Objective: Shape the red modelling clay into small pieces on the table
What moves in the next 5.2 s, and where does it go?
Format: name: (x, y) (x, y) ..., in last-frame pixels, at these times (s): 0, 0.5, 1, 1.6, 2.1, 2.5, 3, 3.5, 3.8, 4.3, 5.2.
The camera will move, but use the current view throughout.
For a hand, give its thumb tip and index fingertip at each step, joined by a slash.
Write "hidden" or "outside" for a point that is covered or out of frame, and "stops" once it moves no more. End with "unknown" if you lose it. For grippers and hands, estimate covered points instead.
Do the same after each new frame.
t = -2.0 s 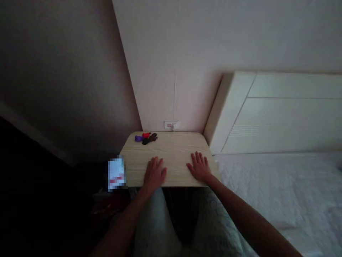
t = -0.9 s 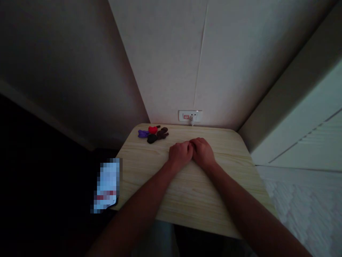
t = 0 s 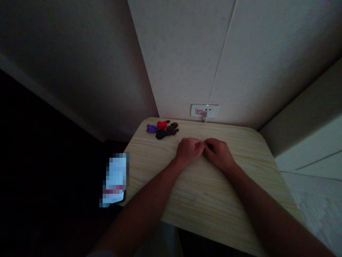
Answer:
red modelling clay: (162, 125) (162, 125) (162, 125) (162, 125) (162, 125) (162, 125) (162, 125) (159, 114) (156, 107) (210, 140) (208, 138)
left hand: (202, 143)/(196, 152) (202, 142)/(195, 151) (201, 142)/(195, 150) (201, 141)/(195, 150) (200, 142)/(199, 150) (197, 140)/(197, 144) (158, 123)/(161, 119) unknown
right hand: (204, 145)/(203, 150) (204, 144)/(202, 149) (203, 143)/(203, 149) (203, 143)/(203, 149) (203, 143)/(203, 149) (200, 147)/(199, 147) (187, 143)/(186, 139) (190, 141)/(188, 138) (196, 143)/(194, 141) (215, 135)/(209, 132) (206, 140)/(209, 134)

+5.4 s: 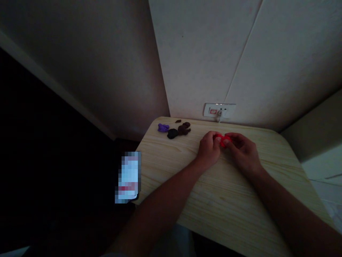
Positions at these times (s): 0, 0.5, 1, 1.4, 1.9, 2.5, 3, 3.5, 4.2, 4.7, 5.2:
left hand: (218, 137)/(221, 136) (224, 137)/(221, 133) (225, 142)/(224, 137) (225, 143)/(225, 139) (227, 136)/(221, 135) (227, 136)/(222, 136) (232, 140)/(228, 138) (227, 140)/(225, 141) (230, 137)/(218, 130) (220, 138)/(227, 136) (219, 137)/(223, 142)
right hand: (223, 140)/(225, 136) (225, 140)/(227, 133) (224, 143)/(228, 138) (226, 144)/(226, 138) (228, 139)/(232, 132) (223, 141)/(223, 137) (227, 139)/(226, 141) (227, 143)/(225, 143) (227, 138)/(228, 137) (222, 140)/(228, 137) (226, 141)/(225, 139)

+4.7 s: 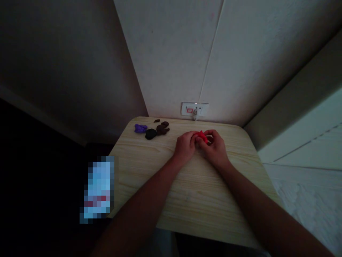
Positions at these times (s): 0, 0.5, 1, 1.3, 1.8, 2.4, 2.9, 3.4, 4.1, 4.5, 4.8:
left hand: (195, 136)/(201, 134) (195, 135)/(199, 139) (200, 136)/(200, 134) (204, 140)/(198, 134) (199, 137)/(198, 135) (199, 138)/(198, 136) (197, 136)/(197, 140) (198, 133)/(197, 137) (200, 137)/(196, 136) (198, 138)/(194, 133) (204, 137)/(201, 136)

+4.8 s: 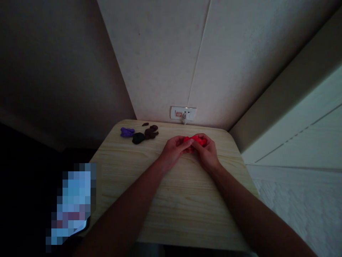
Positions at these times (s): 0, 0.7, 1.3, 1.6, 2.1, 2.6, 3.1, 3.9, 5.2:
red modelling clay: (196, 141) (190, 141) (185, 140) (187, 143) (187, 139) (186, 143) stops
left hand: (192, 141)/(189, 140) (189, 140)/(189, 139) (192, 142)/(189, 139) (189, 142)/(188, 143) (187, 139)/(185, 139) (188, 143)/(184, 133) (188, 140)/(185, 138) stops
right hand: (191, 140)/(194, 138) (191, 140)/(196, 135) (190, 141)/(192, 138) (190, 141)/(189, 140) (188, 142)/(190, 134) (185, 145)/(186, 138) (185, 145)/(187, 137) (188, 142)/(186, 142) (183, 147)/(185, 138)

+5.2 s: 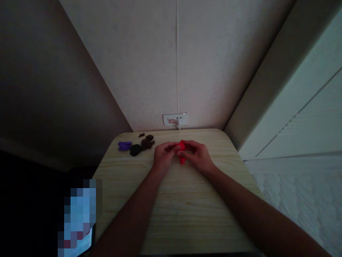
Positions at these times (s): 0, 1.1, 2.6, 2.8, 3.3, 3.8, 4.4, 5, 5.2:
right hand: (178, 153)/(180, 143) (182, 147)/(184, 141) (182, 149)/(183, 138) (181, 149)/(183, 137) (180, 150)/(181, 141) stops

